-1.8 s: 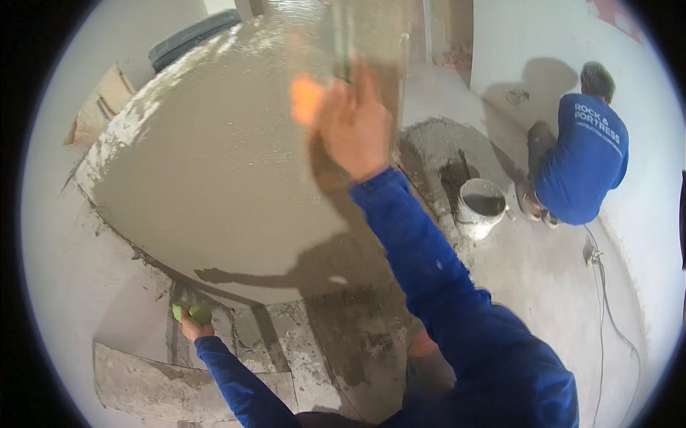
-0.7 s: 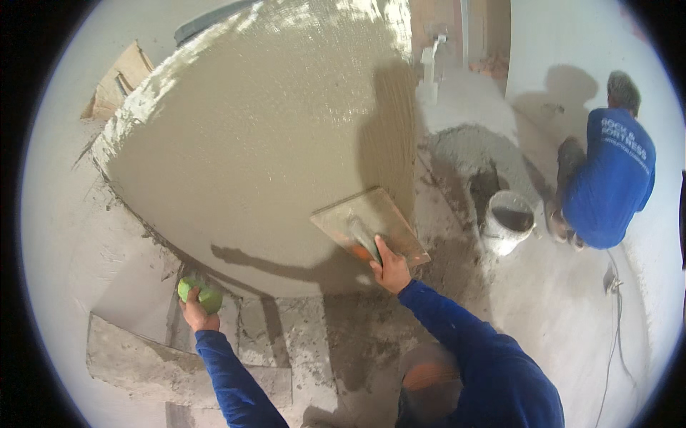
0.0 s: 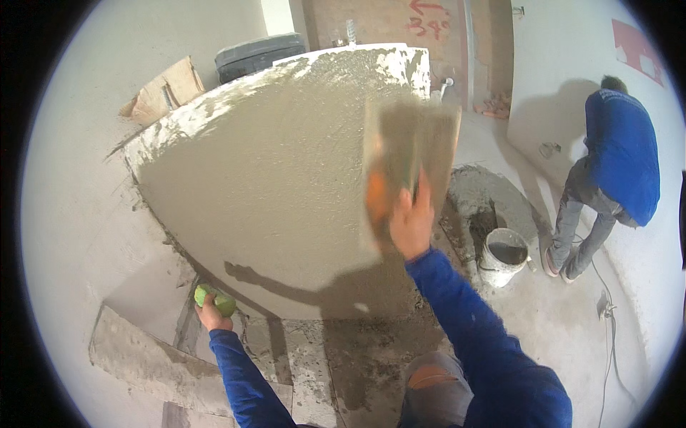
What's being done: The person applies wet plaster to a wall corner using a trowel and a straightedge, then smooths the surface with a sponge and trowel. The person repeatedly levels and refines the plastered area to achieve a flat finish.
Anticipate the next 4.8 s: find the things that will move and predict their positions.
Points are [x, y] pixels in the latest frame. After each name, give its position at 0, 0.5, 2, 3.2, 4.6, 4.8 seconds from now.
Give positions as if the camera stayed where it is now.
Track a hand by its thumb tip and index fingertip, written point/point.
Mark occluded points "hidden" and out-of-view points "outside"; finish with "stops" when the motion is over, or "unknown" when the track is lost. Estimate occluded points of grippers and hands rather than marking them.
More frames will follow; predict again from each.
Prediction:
rectangular plastering trowel: [411, 173] [404, 218] [366, 238] [235, 215] [312, 239] [368, 212]
green sponge: [214, 300] [219, 298] [209, 297] [202, 309] [230, 304] [220, 307]
left hand: [210, 295]/[203, 291] [216, 293]/[208, 289] [202, 292]/[197, 290] [194, 304]/[188, 305] [225, 298]/[222, 297] [215, 300]/[211, 299]
right hand: [396, 194]/[412, 168] [394, 241]/[409, 220] [358, 265]/[344, 240] [223, 241]/[223, 215] [306, 262]/[298, 234] [370, 227]/[374, 195]

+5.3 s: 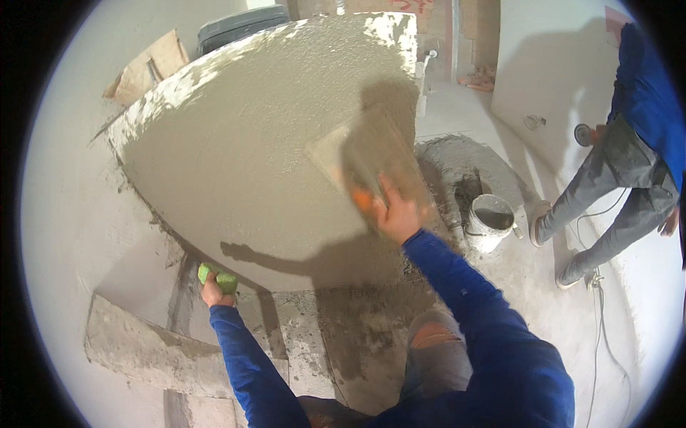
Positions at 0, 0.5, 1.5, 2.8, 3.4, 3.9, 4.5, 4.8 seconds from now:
rectangular plastering trowel: [370, 177] [319, 151] [302, 201] [323, 70] [280, 114] [319, 85] [330, 147] [358, 140]
green sponge: [218, 278] [221, 274] [214, 284] [217, 279] [218, 277] [218, 281] [199, 279] [211, 272]
left hand: [213, 271]/[210, 268] [217, 266]/[213, 264] [210, 277]/[206, 276] [213, 272]/[208, 270] [213, 272]/[210, 270] [211, 277]/[207, 277] [193, 275]/[188, 275] [205, 268]/[199, 270]
right hand: [368, 196]/[375, 167] [318, 186]/[319, 144] [297, 236]/[295, 206] [326, 111]/[341, 80] [274, 152]/[280, 119] [316, 110]/[319, 77] [333, 174]/[322, 141] [379, 158]/[360, 129]

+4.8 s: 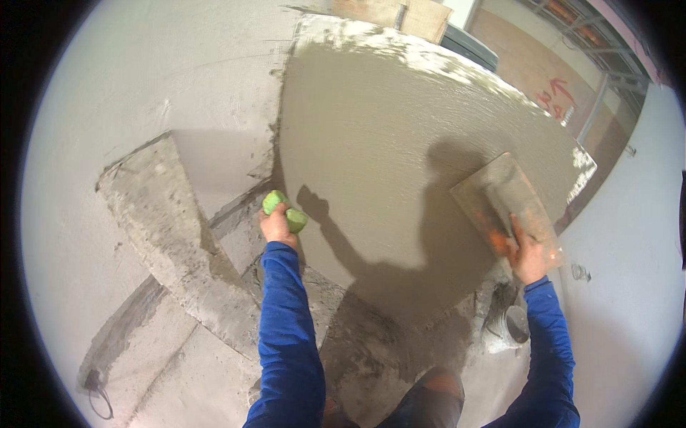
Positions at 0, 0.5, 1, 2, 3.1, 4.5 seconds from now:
rectangular plastering trowel: [506, 214] [369, 86] [361, 98] [347, 186] [494, 162] [519, 202]
green sponge: [284, 212] [287, 212] [284, 210] [262, 202] [272, 196] [283, 200]
left hand: [284, 204]/[272, 200] [288, 207]/[278, 201] [284, 205]/[277, 197] [260, 197]/[262, 193] [271, 190]/[263, 181] [284, 192]/[274, 182]
right hand: [507, 236]/[516, 209] [368, 86]/[376, 65] [340, 112]/[344, 90] [321, 200]/[325, 187] [485, 167]/[494, 138] [514, 224]/[523, 199]

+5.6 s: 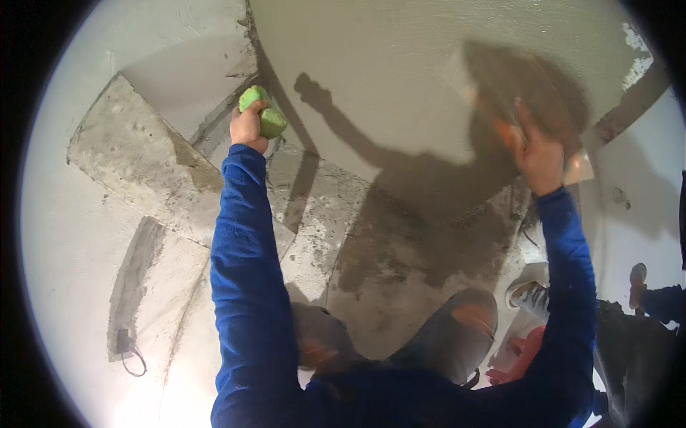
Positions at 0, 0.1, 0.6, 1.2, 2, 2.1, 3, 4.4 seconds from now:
rectangular plastering trowel: [517, 116] [466, 53] [355, 158] [506, 182] [343, 161] [350, 165] [393, 103] [412, 183]
green sponge: [263, 111] [259, 134] [280, 233] [307, 227] [272, 244] [275, 243] [303, 233] [303, 238]
left hand: [260, 102]/[251, 99] [262, 128]/[254, 118] [283, 231]/[277, 218] [312, 226]/[305, 210] [275, 243]/[267, 228] [277, 241]/[271, 225] [307, 231]/[298, 213] [309, 239]/[300, 218]
right hand: [501, 136]/[507, 106] [453, 66]/[466, 35] [339, 174]/[337, 153] [496, 204]/[501, 177] [332, 173]/[324, 155] [337, 178]/[330, 159] [359, 125]/[369, 91] [392, 198]/[391, 177]

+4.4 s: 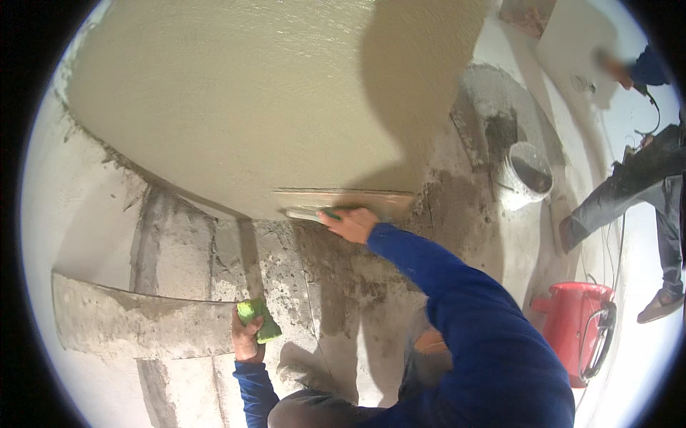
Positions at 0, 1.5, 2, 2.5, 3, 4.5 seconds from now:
rectangular plastering trowel: [343, 205] [261, 194] [440, 94] [280, 313] [305, 291] [194, 204]
green sponge: [258, 320] [280, 305] [270, 313] [261, 292] [294, 298] [437, 224]
left hand: [262, 320]/[249, 301] [279, 304]/[277, 291] [270, 312]/[261, 292] [229, 291]/[244, 280] [279, 274]/[288, 276] [197, 215]/[188, 209]
right hand: [331, 231]/[318, 212] [260, 220]/[245, 204] [475, 150]/[448, 101] [259, 297]/[255, 284] [316, 318]/[293, 304] [436, 242]/[426, 221]

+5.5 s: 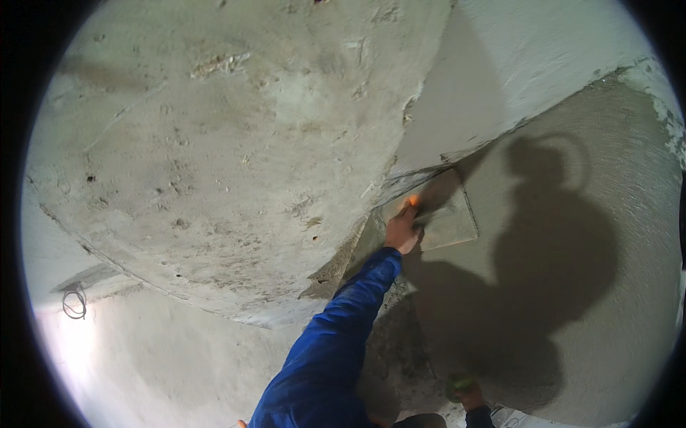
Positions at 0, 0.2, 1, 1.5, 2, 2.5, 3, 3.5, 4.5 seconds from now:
rectangular plastering trowel: [431, 212] [433, 213] [448, 222] [430, 214] [473, 195] [488, 225] [506, 179] [468, 205] [563, 237]
green sponge: [459, 386] [458, 385] [454, 388] [447, 387] [448, 387] [456, 385] [442, 386] [448, 381] [448, 383]
left hand: [416, 228]/[413, 208] [419, 226]/[417, 204] [433, 240]/[436, 222] [413, 230]/[411, 211] [455, 205]/[457, 181] [456, 235]/[465, 220] [479, 190]/[484, 160] [445, 220]/[450, 192] [578, 248]/[596, 228]
right hand: [451, 393]/[456, 377] [448, 393]/[454, 377] [445, 396]/[450, 382] [440, 393]/[444, 379] [439, 395]/[446, 381] [447, 392]/[454, 378] [432, 391]/[441, 377] [436, 388]/[447, 374] [437, 390]/[448, 373]

